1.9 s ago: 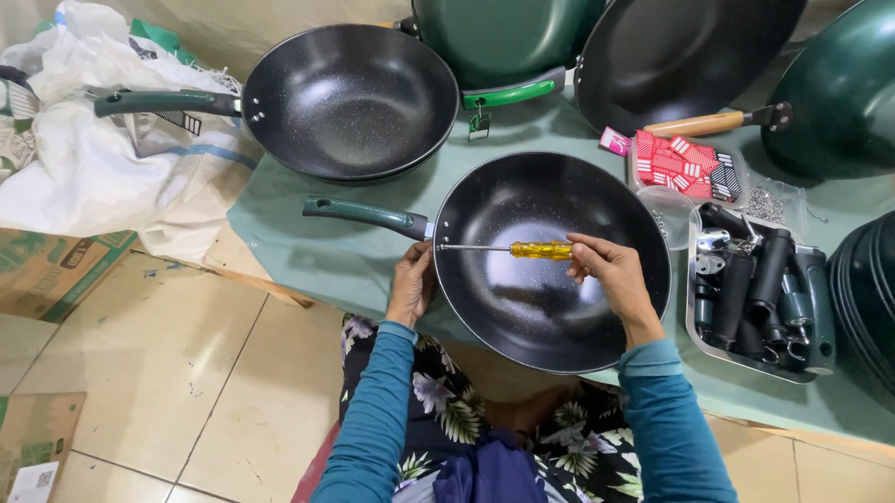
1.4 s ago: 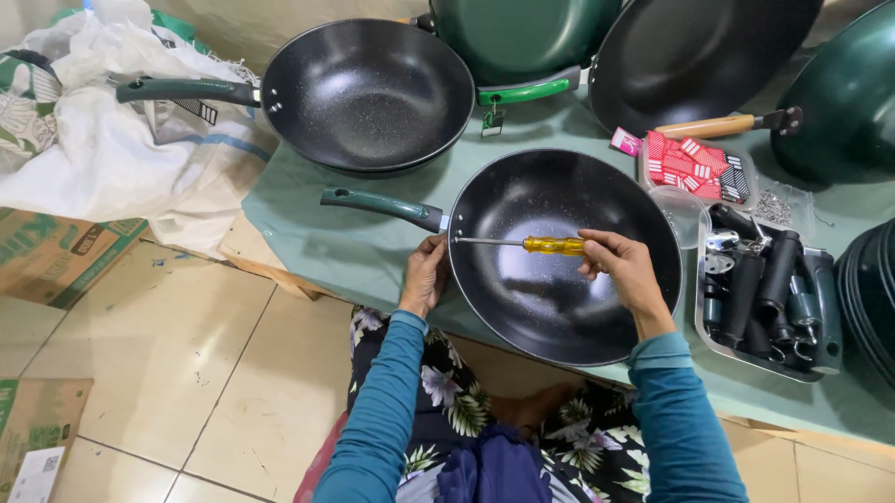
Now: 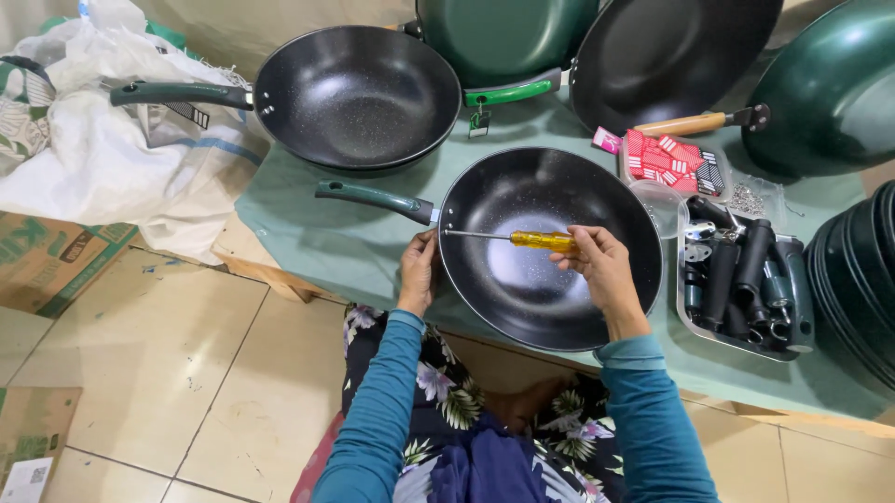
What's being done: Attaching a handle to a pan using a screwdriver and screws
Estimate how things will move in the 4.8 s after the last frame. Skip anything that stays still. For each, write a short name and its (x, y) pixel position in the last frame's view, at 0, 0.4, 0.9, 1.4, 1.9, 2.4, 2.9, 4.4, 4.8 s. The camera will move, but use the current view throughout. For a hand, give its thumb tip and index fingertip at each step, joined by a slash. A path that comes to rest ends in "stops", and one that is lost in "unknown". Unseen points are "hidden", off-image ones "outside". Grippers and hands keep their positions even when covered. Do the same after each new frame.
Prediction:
yellow-handled screwdriver: (522, 239) (541, 246) (683, 302) (681, 318) (649, 303) hidden hidden hidden hidden
black wok with dark green handle: (550, 249) (551, 249) (551, 249) (551, 249) (551, 249) (552, 252) (560, 256) (554, 267) (550, 263)
left hand: (436, 234)/(438, 232) (433, 245)/(433, 240) (690, 336)/(702, 309) (684, 352)/(696, 326) (633, 373)/(644, 373) (533, 364)/(540, 356) (555, 348)/(552, 342) (481, 296)/(462, 266) (498, 337)/(479, 302)
right hand: (577, 230)/(568, 230) (604, 252)/(596, 246) (749, 355)/(754, 335) (716, 363)/(724, 351) (649, 338)/(651, 325) (645, 288)/(638, 279) (644, 324)/(655, 299) (656, 312)/(653, 302) (654, 316)/(647, 307)

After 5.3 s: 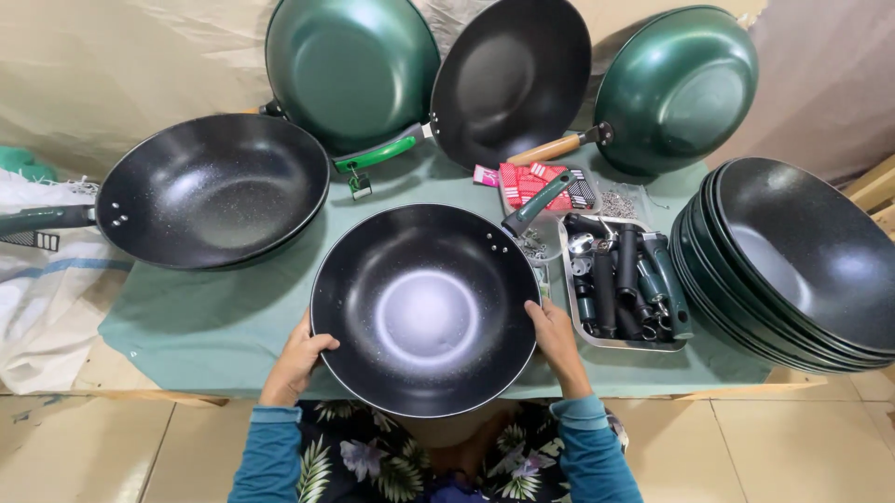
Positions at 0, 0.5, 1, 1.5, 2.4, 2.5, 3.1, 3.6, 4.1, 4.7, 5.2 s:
black wok with dark green handle: (425, 310) (411, 268) (408, 256) (414, 242) (412, 243) (412, 243) (412, 243) (409, 244) (410, 247) (419, 242) (416, 242)
black and white striped tag: hidden hidden hidden hidden hidden hidden hidden (600, 196) (610, 223) (570, 301) (569, 320)
left hand: (337, 347)/(331, 301) (345, 301)/(308, 279) (342, 298)/(315, 277) (336, 280)/(310, 264) (548, 215)/(548, 209) (548, 215)/(545, 211) (579, 221)/(568, 214) (569, 254)/(580, 233) (569, 294)/(581, 274) (551, 349)/(570, 325) (566, 321)/(571, 298)
right hand: (528, 303)/(524, 311) (488, 314)/(492, 300) (476, 308)/(479, 293) (474, 292)/(485, 281) (571, 211)/(566, 205) (565, 209)/(564, 206) (575, 196)/(582, 210) (616, 198)/(614, 179) (626, 233)/(627, 224) (597, 317)/(599, 304) (593, 321)/(595, 312)

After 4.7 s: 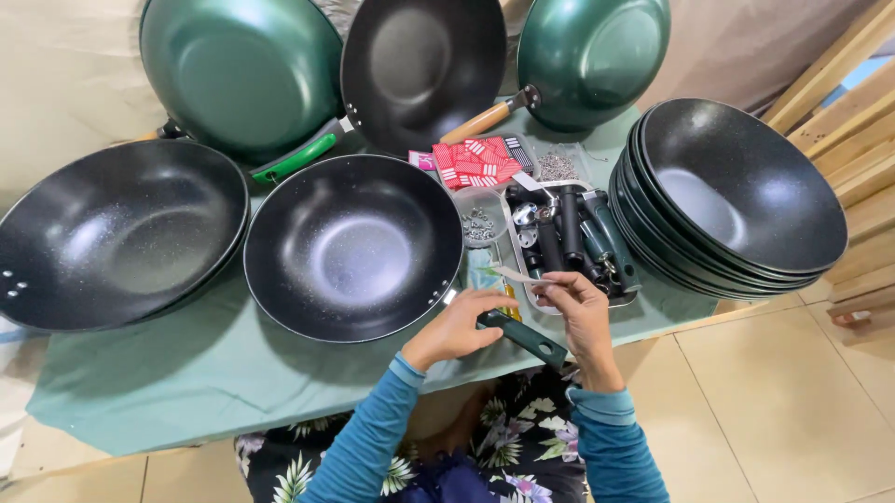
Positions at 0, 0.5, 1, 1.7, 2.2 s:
black and white striped tag: (519, 277) (518, 299) (526, 243) (525, 211) (531, 192)
left hand: (503, 332)/(519, 304) (516, 299)/(518, 274) (528, 249)/(526, 225) (528, 216)/(534, 204) (536, 193)/(539, 176)
right hand: (547, 288)/(547, 275) (540, 296)/(540, 287) (576, 205)/(567, 196) (538, 155)/(548, 175) (536, 150)/(557, 168)

